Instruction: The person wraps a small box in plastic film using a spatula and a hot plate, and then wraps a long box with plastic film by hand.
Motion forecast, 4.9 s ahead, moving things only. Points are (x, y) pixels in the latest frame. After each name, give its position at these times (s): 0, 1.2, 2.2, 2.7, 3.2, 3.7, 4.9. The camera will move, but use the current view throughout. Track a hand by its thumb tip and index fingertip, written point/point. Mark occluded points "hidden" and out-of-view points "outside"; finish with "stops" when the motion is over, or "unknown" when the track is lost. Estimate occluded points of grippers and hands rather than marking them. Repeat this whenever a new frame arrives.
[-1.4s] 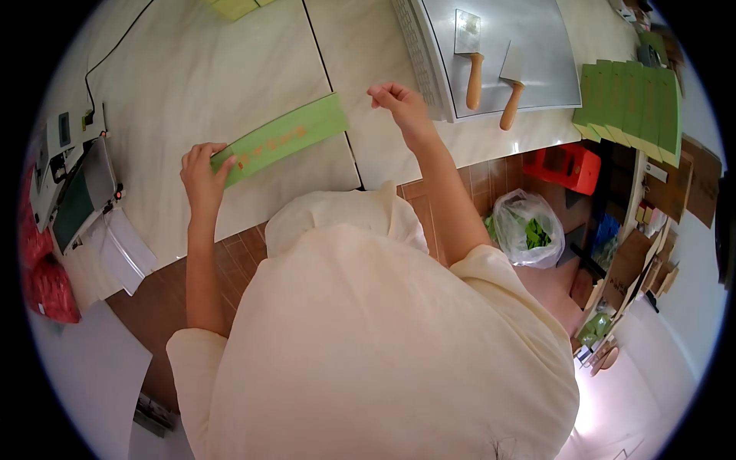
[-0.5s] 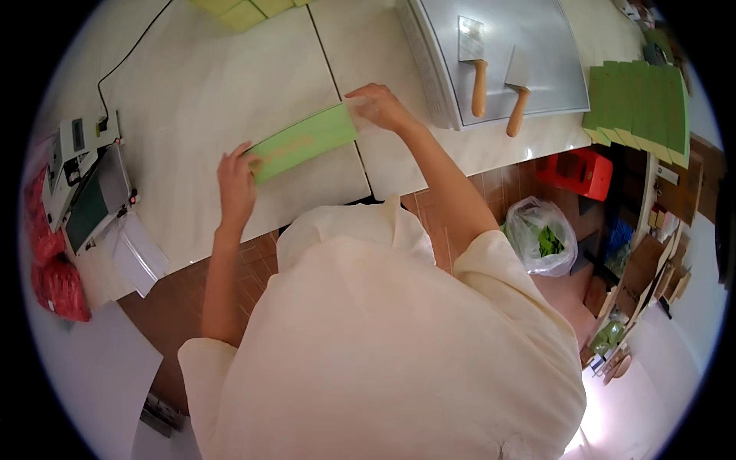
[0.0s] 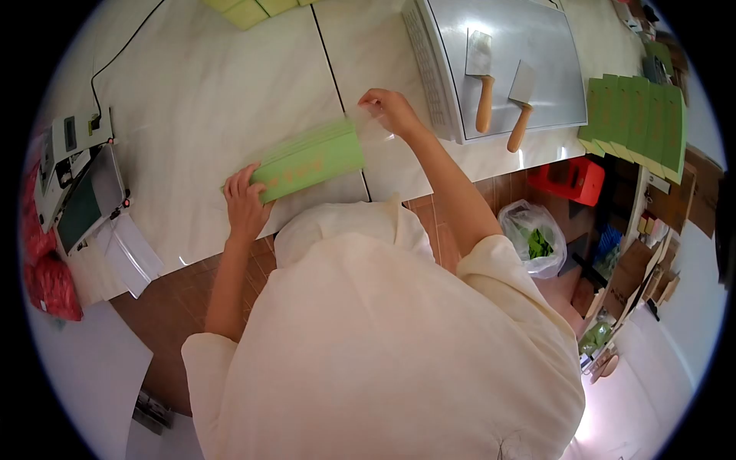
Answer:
long green box: (305, 162) (280, 160) (274, 162) (259, 165) stops
clear plastic film sleeve: (317, 153) (292, 154) (280, 159) (269, 160) stops
left hand: (273, 191)/(262, 184) (264, 192)/(256, 193) (266, 190)/(260, 194) (258, 192)/(251, 195) (253, 191)/(244, 191) (250, 189)/(241, 189) (246, 182)/(241, 180)
right hand: (364, 108)/(361, 104) (371, 143)/(362, 136) (360, 131)/(333, 115) (302, 150)/(283, 144) (294, 171)/(283, 162) (359, 134)/(354, 130) (273, 168)/(268, 159)

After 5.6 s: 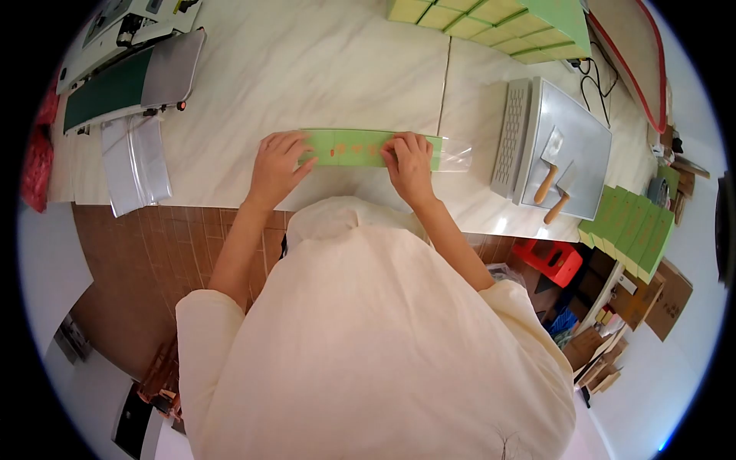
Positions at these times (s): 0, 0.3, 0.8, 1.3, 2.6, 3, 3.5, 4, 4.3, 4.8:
left hand: (312, 154)/(307, 150) (315, 156)/(311, 146) (313, 156)/(309, 148) (313, 156)/(309, 151) (311, 146)/(304, 146) (310, 144)/(304, 143) (255, 136)/(250, 130) (270, 132)/(285, 141) (282, 144)/(283, 143) (273, 137)/(279, 138)
right hand: (384, 154)/(389, 148) (392, 157)/(396, 151) (414, 158)/(418, 155) (425, 158)/(433, 153) (427, 142)/(435, 140) (417, 137)/(415, 125) (356, 161)/(335, 137) stops

